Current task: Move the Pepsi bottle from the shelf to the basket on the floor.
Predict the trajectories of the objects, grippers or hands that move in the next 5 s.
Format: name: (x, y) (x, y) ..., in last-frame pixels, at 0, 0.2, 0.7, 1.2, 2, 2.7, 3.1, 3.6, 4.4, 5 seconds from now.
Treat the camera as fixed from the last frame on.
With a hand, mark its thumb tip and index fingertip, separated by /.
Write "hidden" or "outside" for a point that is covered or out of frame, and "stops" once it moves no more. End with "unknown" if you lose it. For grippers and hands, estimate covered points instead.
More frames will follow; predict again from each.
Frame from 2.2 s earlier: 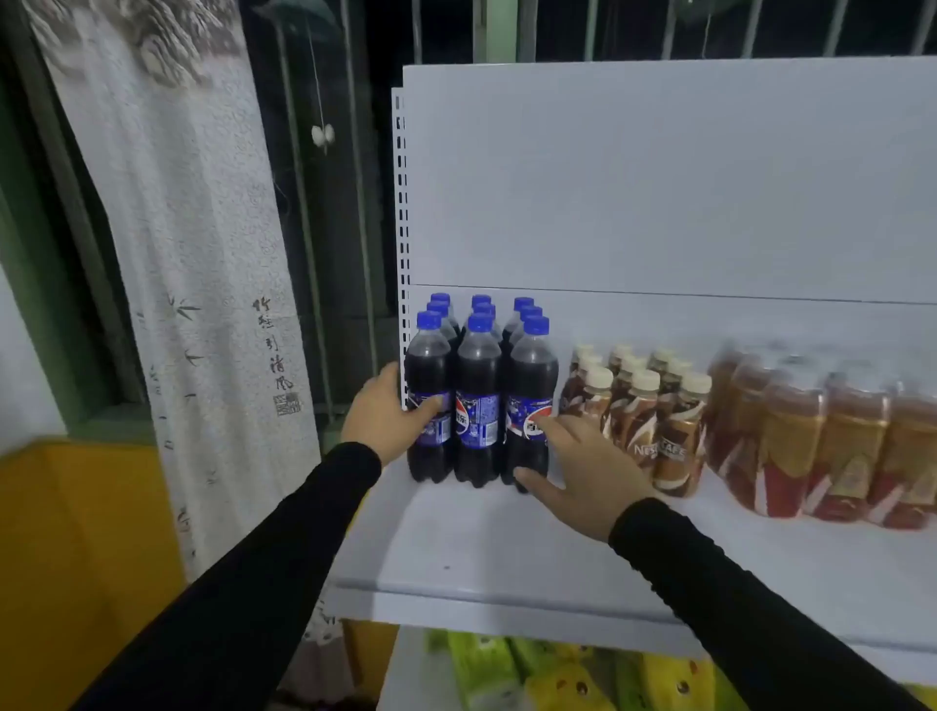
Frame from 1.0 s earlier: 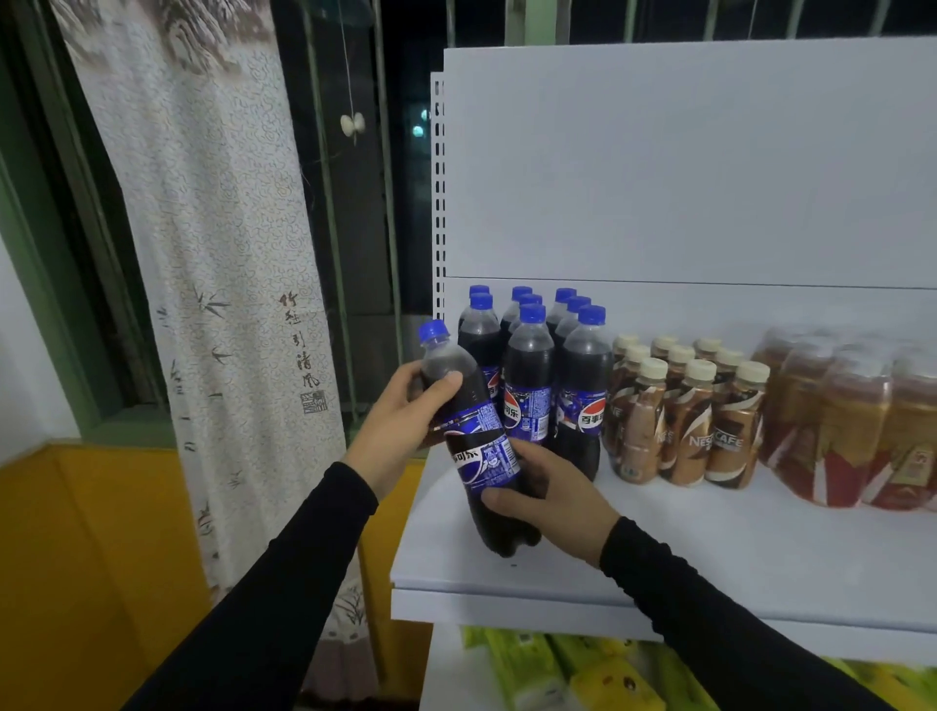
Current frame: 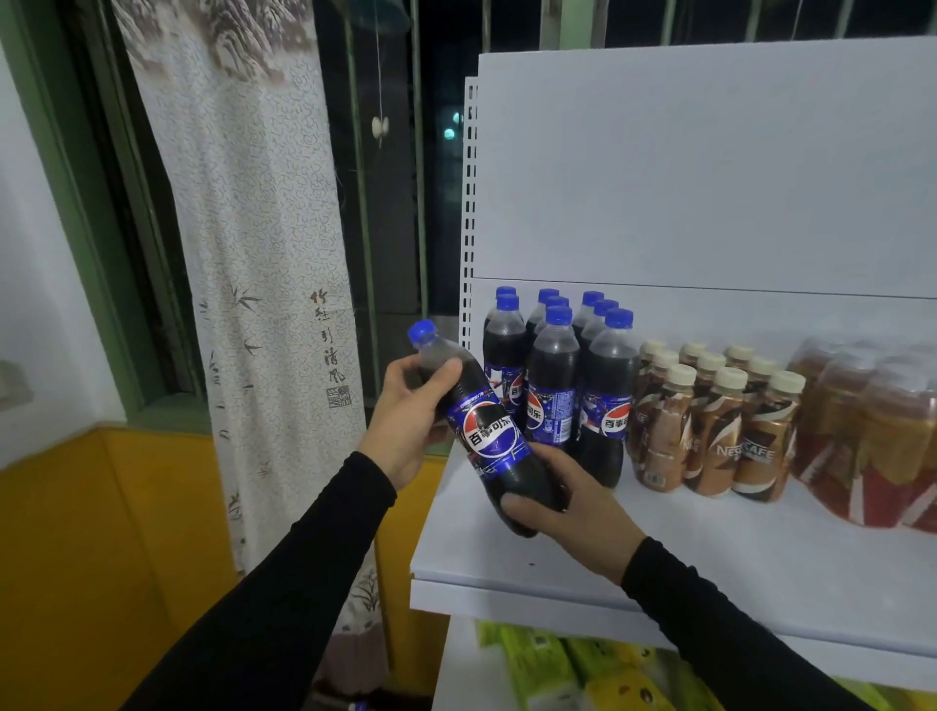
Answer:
Pepsi bottle with blue cap: (485, 430) (488, 425) (493, 425) (490, 431) (495, 430) (492, 412) (489, 405) (496, 400) (514, 404) (554, 426)
left hand: (455, 362)/(438, 357) (464, 355)/(439, 351) (461, 362)/(441, 360) (463, 364)/(449, 368) (467, 363)/(454, 368) (489, 379)/(444, 339) (475, 367)/(450, 353) (479, 363)/(464, 373) (515, 366)/(497, 313) (554, 444)/(547, 355)
right hand: (500, 504)/(515, 452) (497, 506)/(521, 451) (496, 510)/(520, 451) (524, 484)/(525, 453) (524, 486)/(526, 454) (524, 456)/(526, 437) (492, 492)/(527, 397) (501, 455)/(533, 380) (504, 488)/(527, 422) (541, 494)/(562, 431)

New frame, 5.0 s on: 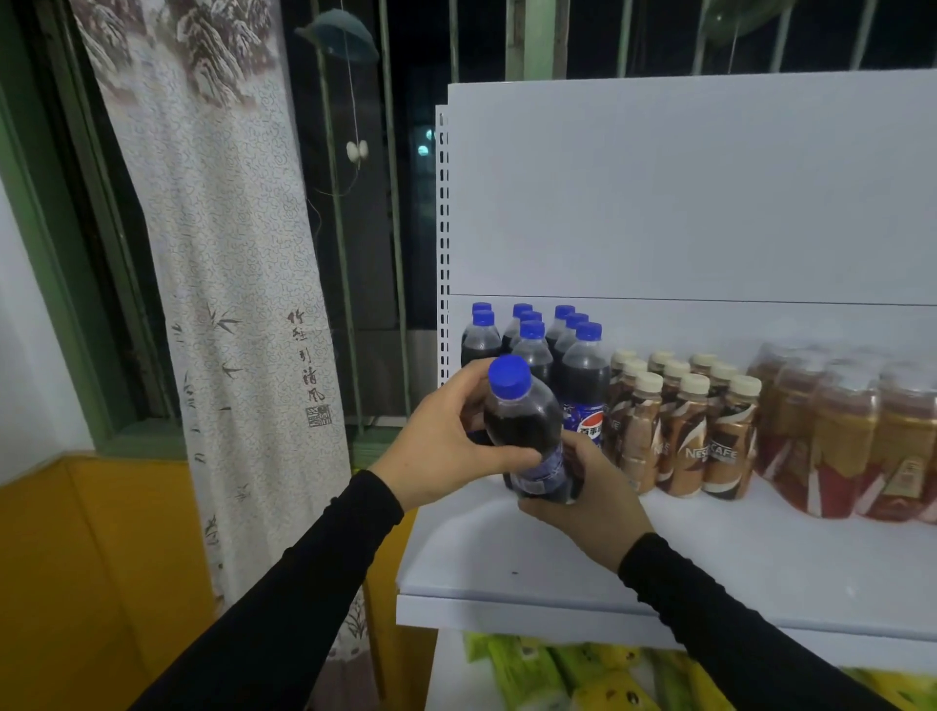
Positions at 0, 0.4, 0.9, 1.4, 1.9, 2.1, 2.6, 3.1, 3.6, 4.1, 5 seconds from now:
Pepsi bottle with blue cap: (530, 437) (542, 439) (714, 547) outside hidden hidden hidden hidden hidden hidden hidden
left hand: (530, 454)/(520, 369) (518, 422)/(495, 383) (687, 532)/(669, 471) outside unknown
right hand: (521, 503)/(538, 441) (578, 514)/(593, 450) outside unknown

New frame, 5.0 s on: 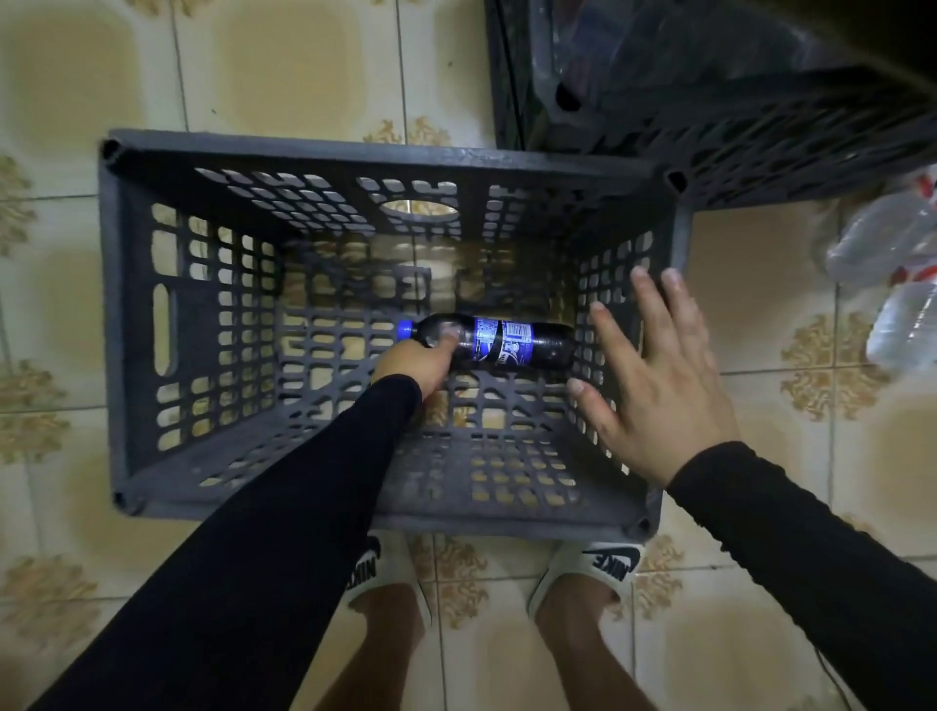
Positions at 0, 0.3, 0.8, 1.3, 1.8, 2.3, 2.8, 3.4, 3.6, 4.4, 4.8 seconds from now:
left hand: (450, 326)/(429, 360) (430, 344)/(401, 313) unknown
right hand: (580, 371)/(608, 298) (600, 390)/(641, 282) unknown

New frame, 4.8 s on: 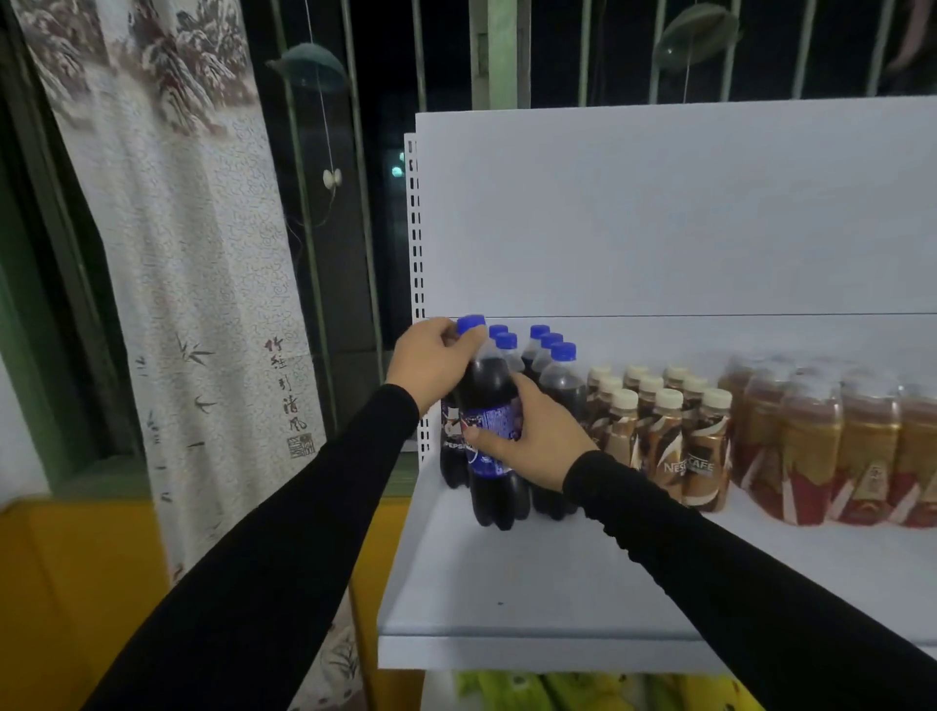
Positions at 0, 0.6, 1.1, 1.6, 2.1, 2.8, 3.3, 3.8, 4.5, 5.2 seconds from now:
Pepsi bottle with blue cap: (488, 424) (477, 426) (471, 422) (468, 421) (471, 420) (468, 427) (465, 431) stops
left hand: (482, 325)/(467, 351) (473, 388)/(458, 370) (459, 391)/(435, 378) (450, 389)/(433, 383) (437, 381)/(425, 377) (435, 383)/(428, 385) (435, 382)/(423, 385) (432, 389)/(410, 388) (436, 388)/(412, 384) (432, 380)/(413, 379)
right hand: (463, 429)/(492, 380) (471, 468)/(490, 429) (497, 492)/(518, 441) (519, 462)/(516, 441) (515, 473)/(516, 448) (522, 474)/(513, 451) (492, 504)/(512, 452) (483, 507)/(500, 448) (494, 506)/(511, 449) (492, 500)/(507, 453)

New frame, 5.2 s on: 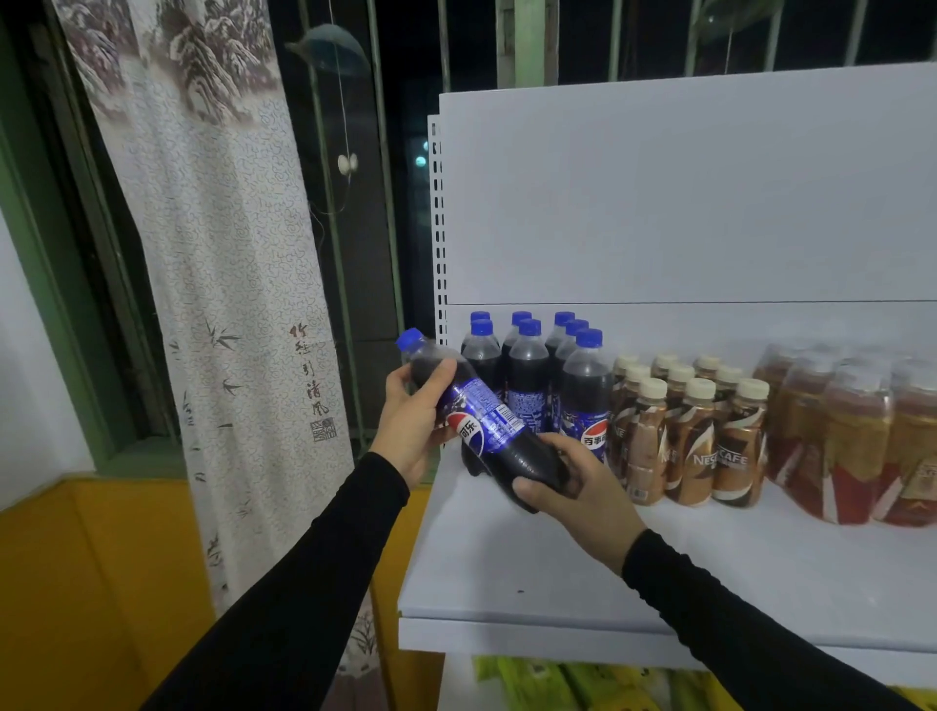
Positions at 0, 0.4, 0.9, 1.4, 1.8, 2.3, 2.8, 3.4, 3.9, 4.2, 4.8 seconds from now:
Pepsi bottle with blue cap: (482, 418) (481, 415) (487, 407) (483, 408) (479, 404) (505, 430) (538, 437) outside hidden hidden hidden
left hand: (453, 365)/(434, 364) (486, 393)/(441, 361) (469, 372)/(457, 382) (465, 374)/(452, 382) (487, 394)/(453, 324) (521, 456)/(510, 367) (533, 434)/(512, 367) outside outside outside unknown
right hand: (513, 487)/(529, 440) (510, 463)/(521, 436) (494, 460)/(524, 396) (490, 469)/(518, 401) (483, 476)/(492, 442) (494, 503)/(513, 446) (561, 525)/(572, 462) outside unknown

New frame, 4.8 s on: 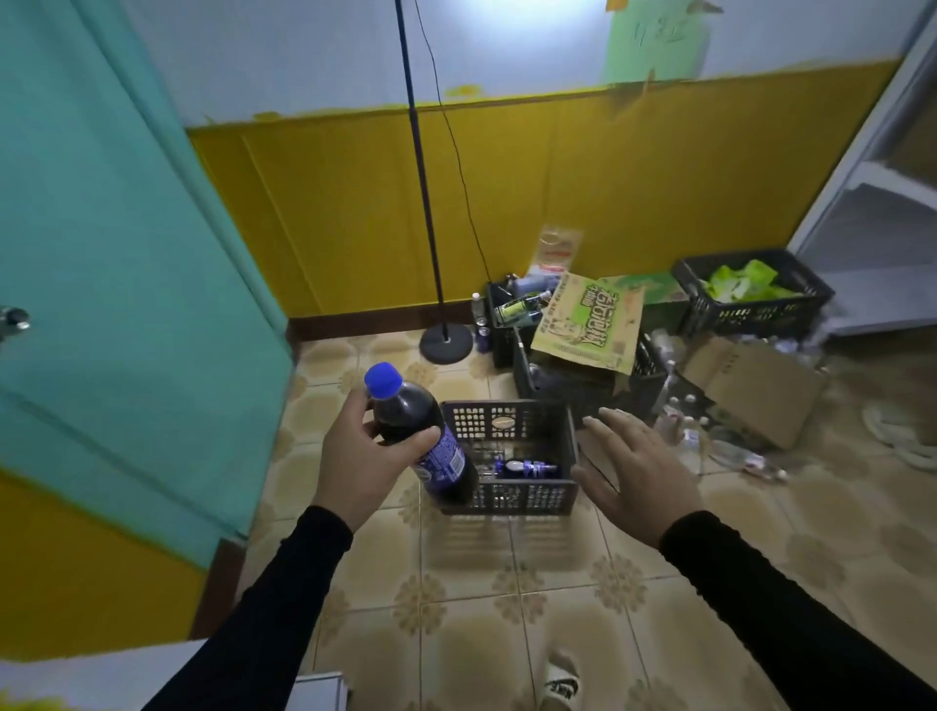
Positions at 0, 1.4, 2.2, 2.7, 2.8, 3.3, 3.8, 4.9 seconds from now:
Pepsi bottle with blue cap: (423, 438) (507, 447) (525, 466) (530, 467) (530, 467) (526, 459) (526, 459) hidden
left hand: (434, 433)/(406, 387) (502, 450)/(483, 441) (518, 488)/(500, 474) (515, 491)/(504, 480) (513, 491)/(505, 481) (511, 472)/(502, 464) (478, 345)/(469, 338) unknown
right hand: (574, 467)/(592, 429) (544, 468)/(562, 450) (546, 467)/(561, 448) (547, 467)/(562, 449) (547, 468)/(562, 450) (546, 467)/(560, 450) (516, 362)/(528, 346) (84, 351)/outside

